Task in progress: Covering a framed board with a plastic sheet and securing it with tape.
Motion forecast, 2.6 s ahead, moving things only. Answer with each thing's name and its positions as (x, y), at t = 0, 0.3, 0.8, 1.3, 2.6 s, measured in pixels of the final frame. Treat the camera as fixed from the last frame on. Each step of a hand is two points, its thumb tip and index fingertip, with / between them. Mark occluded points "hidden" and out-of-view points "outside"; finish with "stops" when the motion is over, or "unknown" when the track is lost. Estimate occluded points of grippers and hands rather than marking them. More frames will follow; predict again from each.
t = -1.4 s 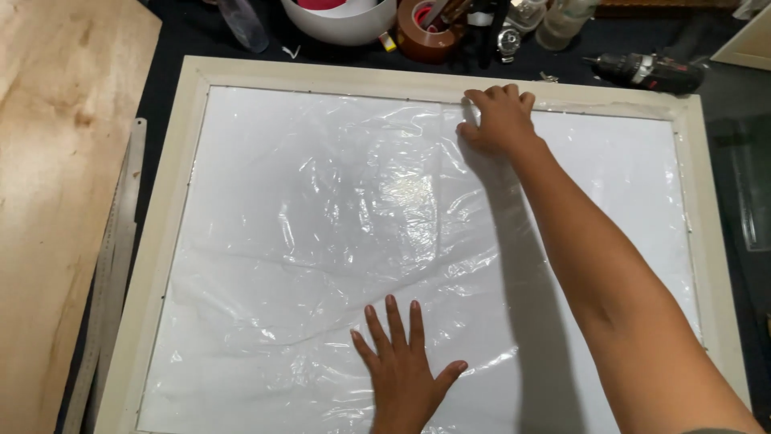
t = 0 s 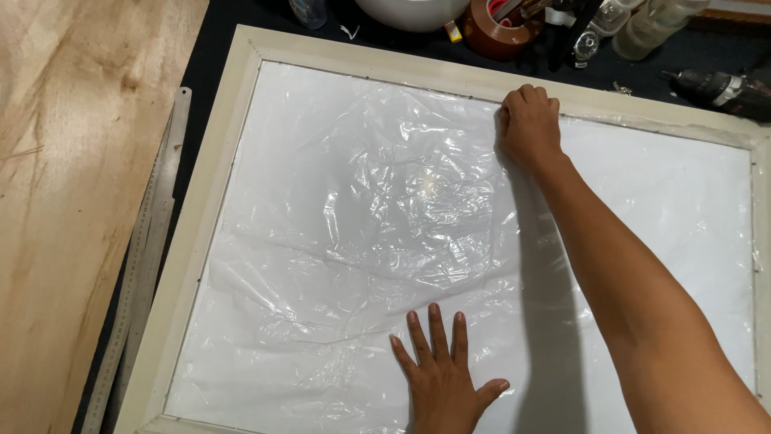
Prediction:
clear plastic sheet: (434, 259) (432, 257) (443, 246) (446, 281) (470, 267)
left hand: (508, 379)/(456, 316) (504, 379)/(453, 315) (501, 370)/(459, 305) (412, 325)/(349, 294) (412, 314)/(348, 279)
right hand: (505, 111)/(505, 110) (512, 110)/(510, 104) (449, 180)/(472, 162) (524, 424)/(539, 383) (503, 426)/(500, 387)

